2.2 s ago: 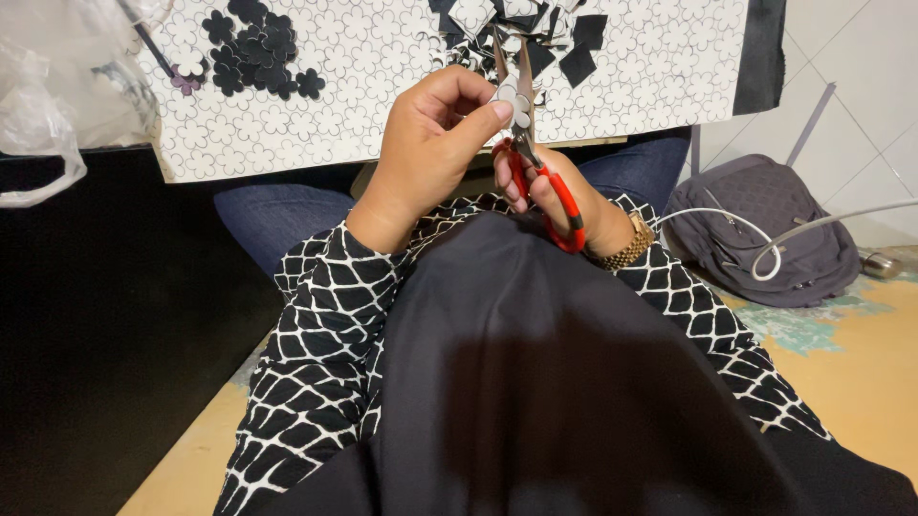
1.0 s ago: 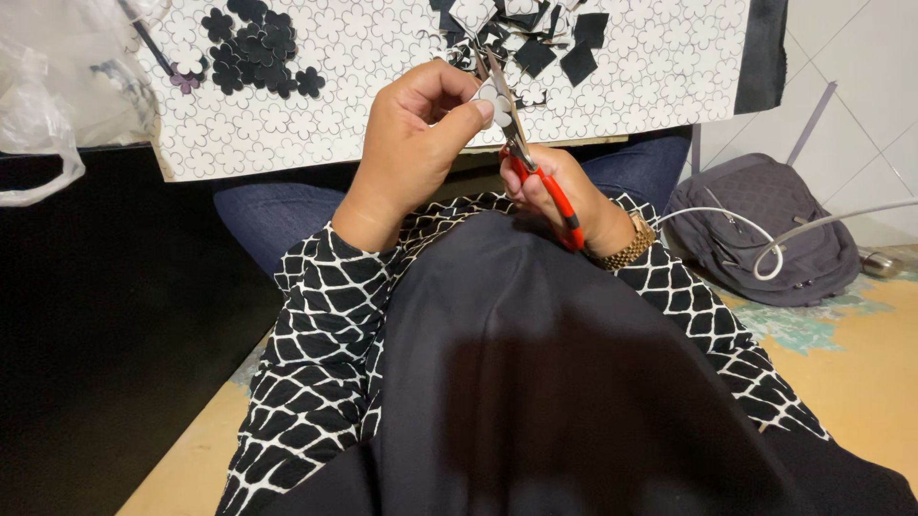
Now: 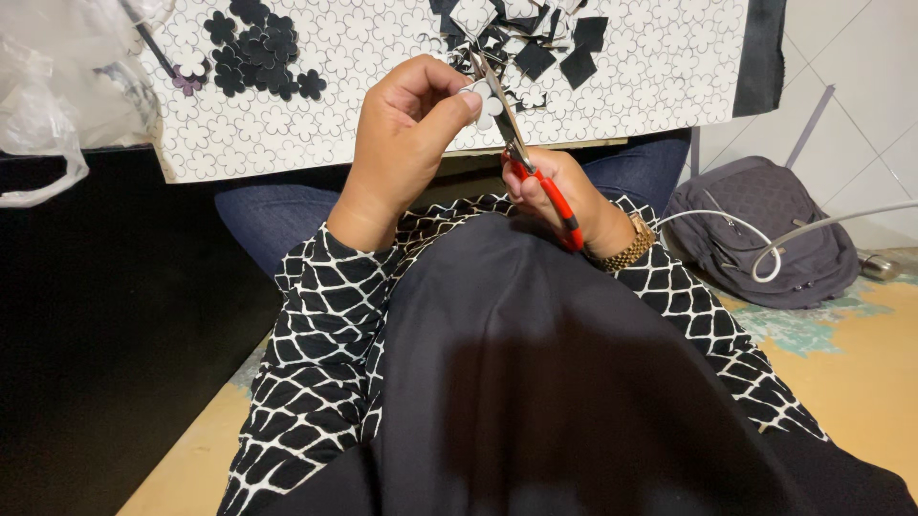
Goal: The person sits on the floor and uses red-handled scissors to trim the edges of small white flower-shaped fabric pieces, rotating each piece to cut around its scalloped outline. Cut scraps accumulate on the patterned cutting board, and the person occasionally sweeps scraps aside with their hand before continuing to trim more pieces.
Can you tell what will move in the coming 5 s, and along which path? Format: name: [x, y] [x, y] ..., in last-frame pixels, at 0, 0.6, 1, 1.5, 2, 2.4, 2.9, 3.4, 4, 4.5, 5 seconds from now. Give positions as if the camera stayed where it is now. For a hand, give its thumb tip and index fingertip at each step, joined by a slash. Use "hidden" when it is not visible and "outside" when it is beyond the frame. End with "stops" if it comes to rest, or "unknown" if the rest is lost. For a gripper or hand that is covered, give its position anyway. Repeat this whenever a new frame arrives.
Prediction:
white-and-black fabric flower: [482, 103] [470, 97] [486, 108] [479, 104] [475, 92] [477, 92] [481, 91] [473, 84] [475, 91] [473, 88] [473, 70]
left hand: [474, 99]/[468, 100] [466, 89]/[460, 96] [479, 101]/[475, 104] [474, 96]/[471, 100] [480, 96]/[477, 92] [481, 100]/[480, 102] [485, 99]/[484, 101] [472, 92]/[477, 94] [475, 96]/[478, 98] [473, 93]/[477, 95] [474, 84]/[478, 83]

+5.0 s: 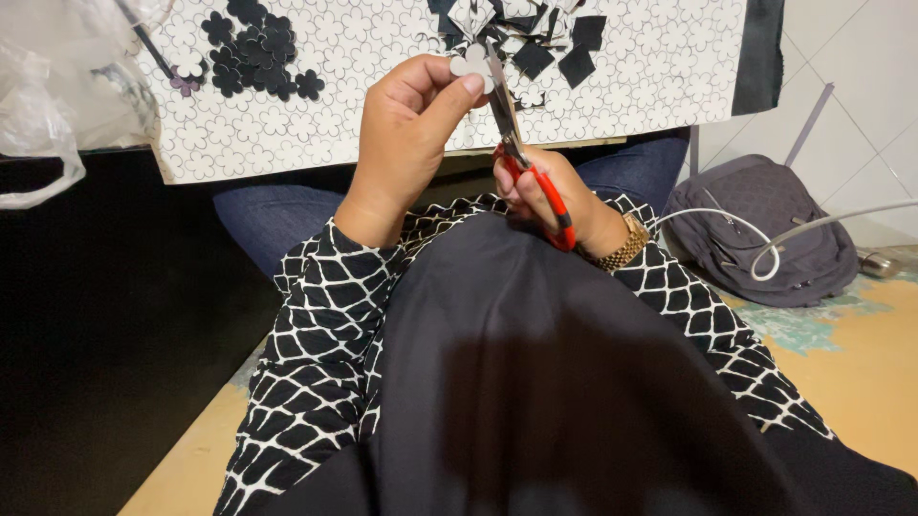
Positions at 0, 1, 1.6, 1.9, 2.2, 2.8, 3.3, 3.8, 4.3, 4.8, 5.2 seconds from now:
white-and-black fabric flower: [472, 69] [483, 77] [483, 77] [484, 79] [486, 78] [486, 78] [486, 75] [479, 77] [473, 78] [463, 93] [461, 101]
left hand: [473, 83]/[477, 82] [485, 94]/[481, 104] [485, 94]/[481, 107] [484, 96]/[480, 106] [488, 94]/[486, 107] [488, 94]/[485, 107] [485, 92]/[486, 105] [480, 91]/[478, 107] [471, 92]/[473, 102] [465, 101]/[464, 108] [463, 109]/[460, 118]

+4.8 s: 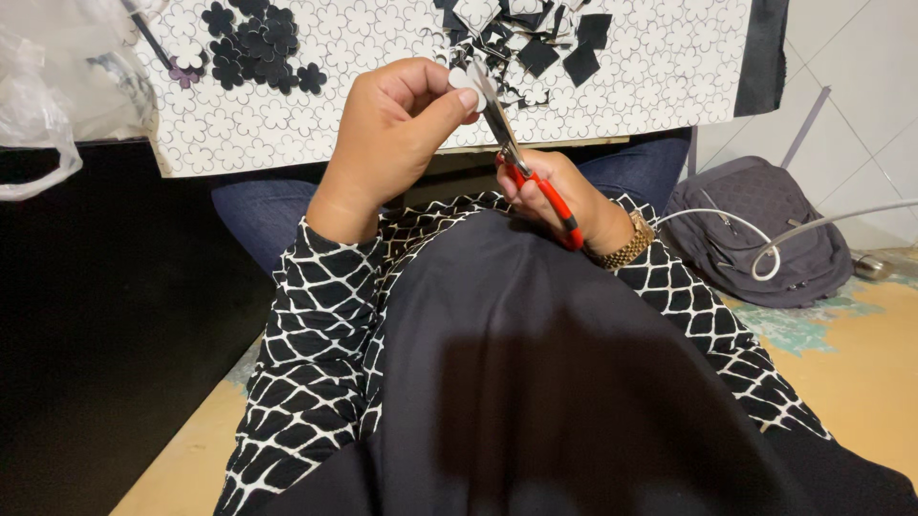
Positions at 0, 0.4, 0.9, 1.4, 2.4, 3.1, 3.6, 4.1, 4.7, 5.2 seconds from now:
white-and-black fabric flower: [468, 87] [465, 96] [465, 100] [470, 102] [505, 114] [497, 109] [499, 102] [494, 99] [484, 101] [469, 87]
left hand: [469, 96]/[468, 104] [467, 104]/[464, 113] [468, 108]/[457, 122] [473, 110]/[467, 121] [499, 114]/[490, 112] [487, 109]/[476, 109] [492, 103]/[479, 106] [487, 100]/[478, 101] [474, 95]/[468, 93] [462, 80]/[459, 82]

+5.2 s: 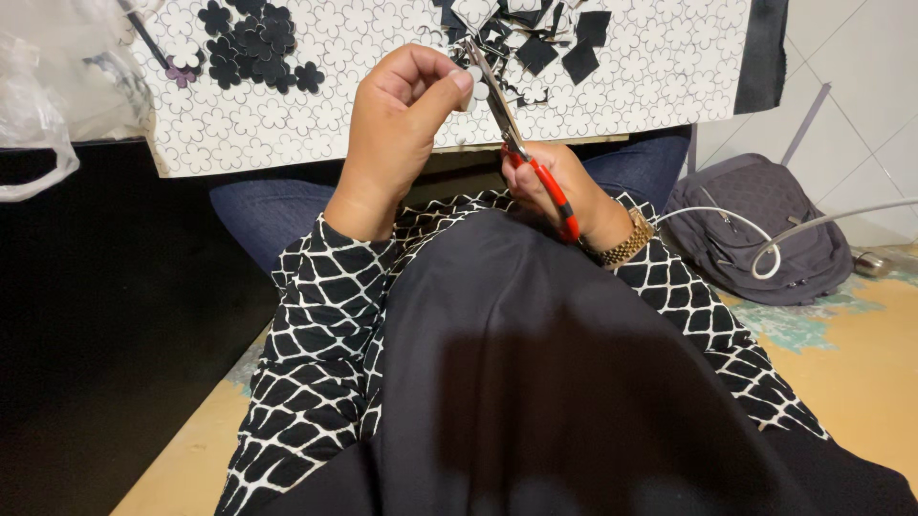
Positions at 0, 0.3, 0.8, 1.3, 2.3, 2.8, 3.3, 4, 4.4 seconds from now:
red-handled scissors: [516, 142] [522, 123] [588, 74] [588, 67] [604, 60] [603, 76] [722, 20] [718, 38] [716, 29]
white-and-black fabric flower: [469, 85] [460, 69] [311, 76] hidden hidden hidden hidden hidden hidden
left hand: [462, 77]/[460, 79] [448, 72]/[451, 57] [330, 52]/[325, 48] [332, 50]/[291, 22] [350, 14]/outside [366, 47]/[274, 1] [372, 38]/outside [365, 22]/outside [362, 17]/outside
right hand: [519, 168]/[519, 188] [520, 145]/[519, 167] [601, 64]/[556, 99] [592, 52]/[555, 90] [597, 42]/[570, 80] [587, 63]/[567, 91] outside/[677, 17] outside/[678, 23] outside/[670, 19]

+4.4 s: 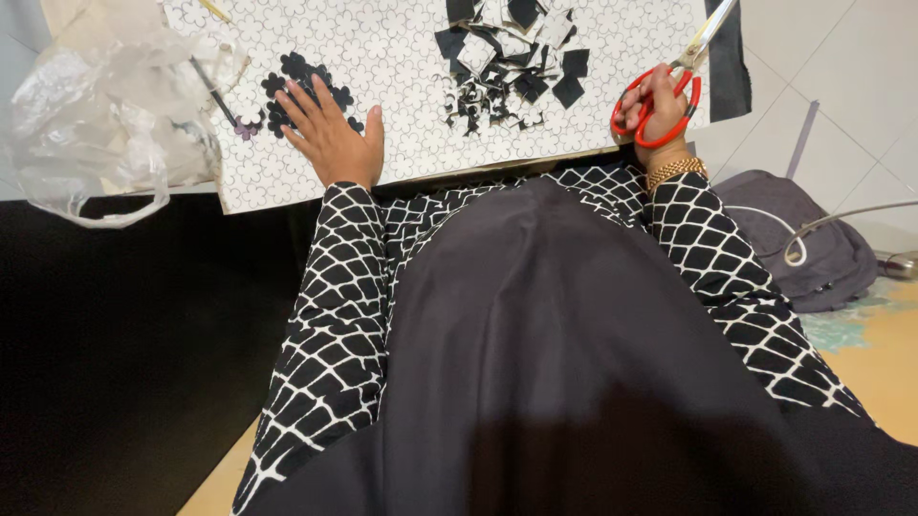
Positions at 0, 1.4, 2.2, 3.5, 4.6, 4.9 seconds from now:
red-handled scissors: [680, 69] [680, 61] [677, 62] [673, 57] [722, 24] [725, 45]
left hand: [382, 93]/[303, 57] [381, 86]/[297, 44] [376, 88]/[294, 46] [389, 91]/[305, 47] [470, 80]/[413, 12] [464, 103]/[414, 46]
right hand: [669, 30]/[640, 66] [657, 25]/[632, 62] [656, 21]/[634, 62] [641, 21]/[623, 54] [702, 10]/[728, 3] [699, 29]/[726, 32]

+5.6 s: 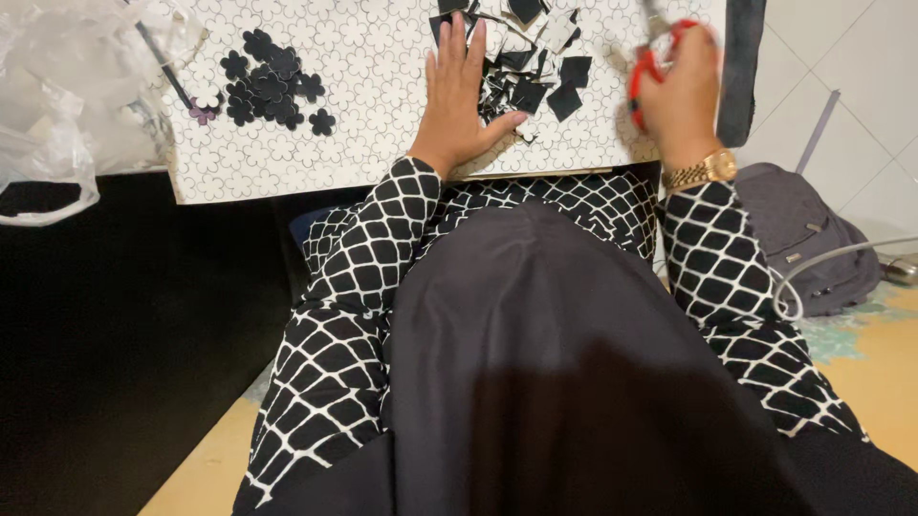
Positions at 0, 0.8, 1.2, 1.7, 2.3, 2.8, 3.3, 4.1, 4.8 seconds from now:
red-handled scissors: [658, 34] [578, 82] [583, 81] [578, 82] [573, 83] [570, 84] [572, 75] [574, 77] [558, 71]
white-and-black fabric flower: [207, 93] [207, 93] [200, 93] [213, 75] [225, 80] [194, 63] stops
right hand: [633, 44]/[669, 24] [571, 86]/[586, 64] [577, 89]/[594, 70] [575, 94]/[592, 76] [567, 92]/[586, 74] [567, 90]/[587, 58] [562, 86]/[589, 61] [562, 87]/[591, 57] [533, 118]/[521, 67]

